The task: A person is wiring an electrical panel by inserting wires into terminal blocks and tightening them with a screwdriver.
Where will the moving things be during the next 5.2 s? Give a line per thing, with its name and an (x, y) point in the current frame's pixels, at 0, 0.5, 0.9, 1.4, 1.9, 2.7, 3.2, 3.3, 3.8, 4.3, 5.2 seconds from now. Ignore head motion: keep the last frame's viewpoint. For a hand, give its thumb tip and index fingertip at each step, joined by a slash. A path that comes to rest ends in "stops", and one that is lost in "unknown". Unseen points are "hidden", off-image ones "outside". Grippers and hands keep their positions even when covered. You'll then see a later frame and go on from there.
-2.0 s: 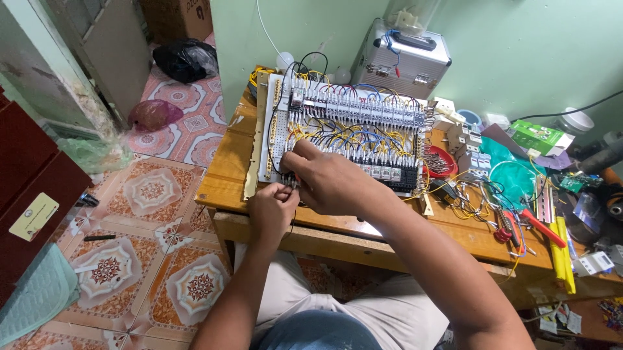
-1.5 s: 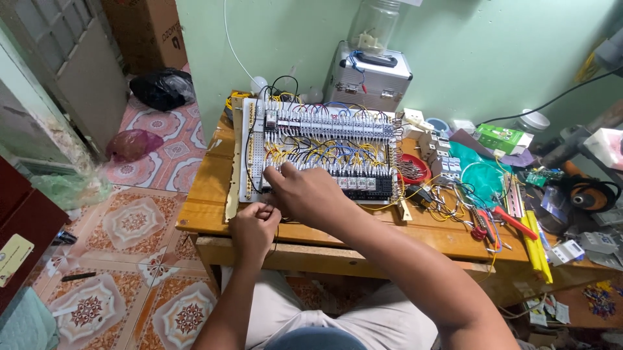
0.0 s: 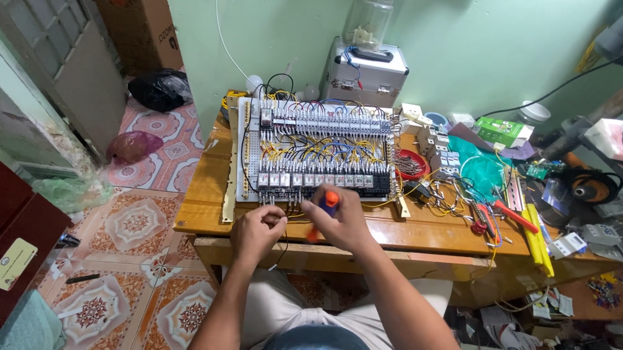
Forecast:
orange and blue screwdriver: (323, 213) (325, 262) (341, 244) (341, 219) (346, 221) stops
short black wire with white ends: (286, 240) (300, 241) (309, 229) (313, 217) (317, 217) (311, 218) (319, 216) (319, 216) (313, 220) stops
left hand: (283, 221)/(281, 218) (296, 230)/(298, 220) (302, 230)/(298, 226) (311, 219)/(309, 219) (312, 210)/(307, 211) (301, 214)/(296, 212) (316, 215)/(312, 216) (316, 216)/(312, 218) (319, 217)/(314, 215) (319, 218)/(315, 218) (321, 217)/(319, 217)
right hand: (302, 208)/(312, 213) (309, 265)/(294, 241) (322, 231)/(319, 221) (320, 207)/(321, 207) (330, 203)/(329, 205) (328, 201)/(330, 206) (328, 202)/(330, 207) (328, 202)/(329, 205) (325, 205)/(325, 208) stops

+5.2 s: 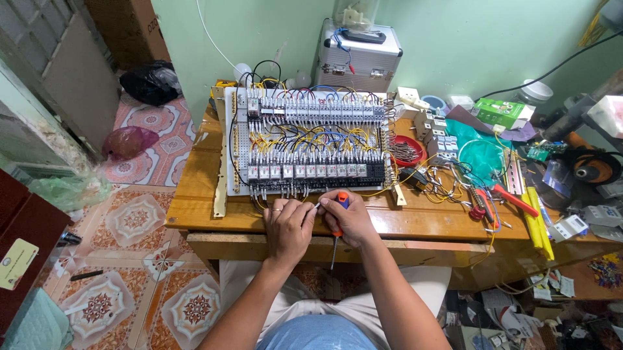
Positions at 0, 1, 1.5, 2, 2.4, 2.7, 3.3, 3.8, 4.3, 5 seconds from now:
orange and blue screwdriver: (340, 216) (339, 190) (317, 179) (307, 182) (300, 182) (301, 182) (304, 184) (299, 179) stops
short black wire with white ends: (308, 214) (285, 217) (289, 216) stops
left hand: (314, 209)/(313, 210) (293, 208)/(290, 213) (296, 209)/(293, 213) (302, 206)/(295, 207) stops
right hand: (320, 200)/(319, 199) (325, 186)/(324, 181) (303, 180)/(308, 175) (290, 188)/(304, 175) (295, 182)/(299, 174) (302, 189)/(295, 176) (299, 188)/(296, 173) (299, 184)/(295, 172) (297, 183)/(297, 172) (304, 182)/(299, 172)

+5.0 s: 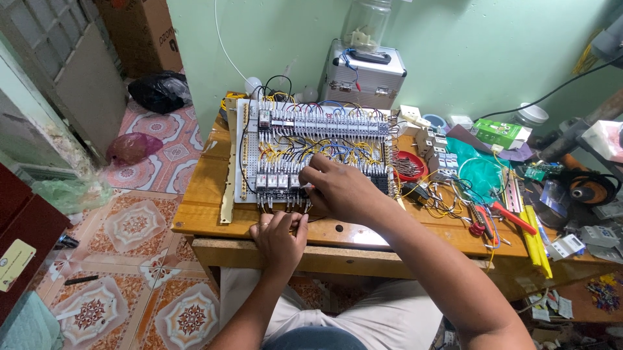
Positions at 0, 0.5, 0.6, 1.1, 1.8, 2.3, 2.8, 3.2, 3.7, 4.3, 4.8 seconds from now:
orange and blue screwdriver: (308, 188) (311, 186) (311, 187) (312, 188) (311, 192) (307, 193) (322, 195) (335, 197) (352, 199) hidden hidden
short black wire with white ends: (295, 228) (295, 225) (295, 225) (294, 222) (293, 223) (293, 223) (293, 223) (294, 227) (288, 225) (282, 223) (282, 223)
right hand: (310, 191)/(307, 181) (310, 190)/(307, 183) (310, 191)/(307, 184) (309, 192)/(307, 184) (311, 195)/(310, 184) (308, 196)/(307, 189) (307, 197)/(309, 188) (299, 191)/(305, 186) (343, 201)/(353, 189) (463, 199)/(457, 203) (470, 202)/(462, 207)

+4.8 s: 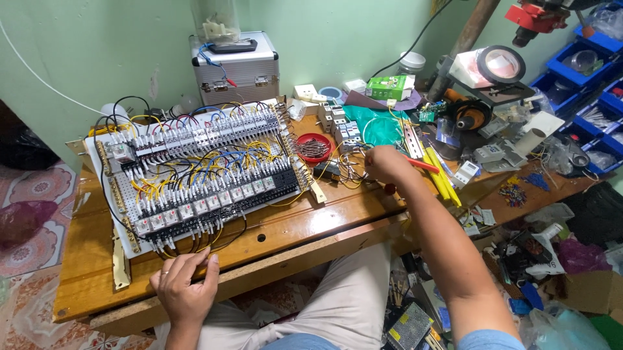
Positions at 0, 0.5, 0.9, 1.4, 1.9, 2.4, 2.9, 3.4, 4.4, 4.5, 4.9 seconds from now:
orange and blue screwdriver: hidden (391, 144) (278, 264) (253, 288) (260, 286) (262, 283) (253, 280) (265, 269) (165, 235) (159, 240) hidden
short yellow wire with white ends: hidden (369, 157) (243, 262) (201, 302) (224, 307) (223, 291) (212, 284) (196, 268) (209, 262) (210, 260) (207, 264)
left hand: (214, 258)/(210, 253) (213, 258)/(207, 253) (233, 268)/(237, 255) (179, 285)/(194, 282) (198, 280)/(213, 276) (199, 280)/(214, 273) (195, 275)/(191, 260) (174, 258)/(175, 260) (179, 256)/(177, 260) stops
right hand: (373, 167)/(368, 174) (372, 152)/(376, 152) (261, 270)/(255, 267) (222, 300)/(221, 286) (232, 290)/(238, 290) (239, 263)/(248, 275) (226, 267)/(234, 274) (239, 270)/(234, 247) (148, 248)/(148, 240) (144, 251)/(138, 245) (117, 269)/(143, 240)

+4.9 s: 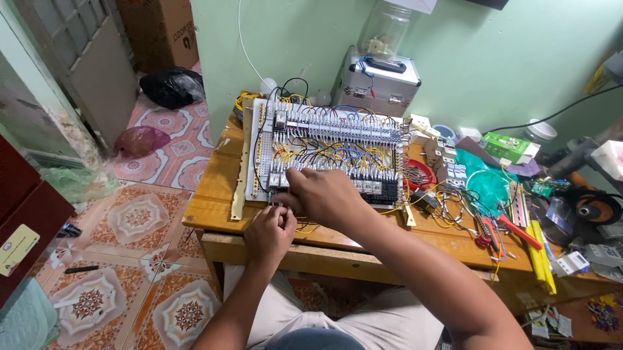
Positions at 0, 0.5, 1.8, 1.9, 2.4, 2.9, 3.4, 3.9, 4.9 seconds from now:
right hand: (276, 199)/(297, 187) (286, 198)/(285, 187) (294, 196)/(284, 184) (291, 197)/(283, 183) (291, 191)/(287, 183) (291, 192)/(287, 185) (289, 194)/(287, 187) stops

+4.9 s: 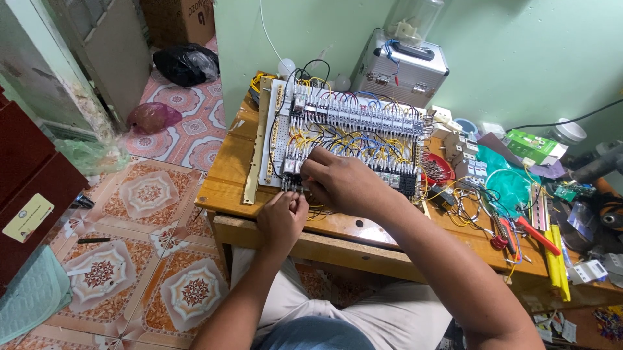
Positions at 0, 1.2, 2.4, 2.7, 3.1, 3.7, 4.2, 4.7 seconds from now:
orange and blue screwdriver: hidden hidden (360, 220) (363, 226) (364, 219) (366, 220) (368, 221) (383, 224)
short yellow wire with white ends: (316, 213) (313, 215) (323, 209) (325, 210) (332, 205) (333, 208) (329, 208) (322, 209)
left hand: (300, 199)/(296, 199) (298, 199)/(295, 199) (309, 210)/(309, 208) (311, 209)/(309, 206) (341, 210)/(336, 209) (341, 205)/(337, 207) (338, 203)/(337, 202) (335, 197)/(330, 200)
right hand: (308, 185)/(306, 176) (311, 188)/(315, 180) (335, 212)/(335, 211) (344, 202)/(344, 211) (346, 197)/(346, 205) (349, 198)/(347, 202) (351, 200)/(350, 205) (364, 210)/(360, 214)

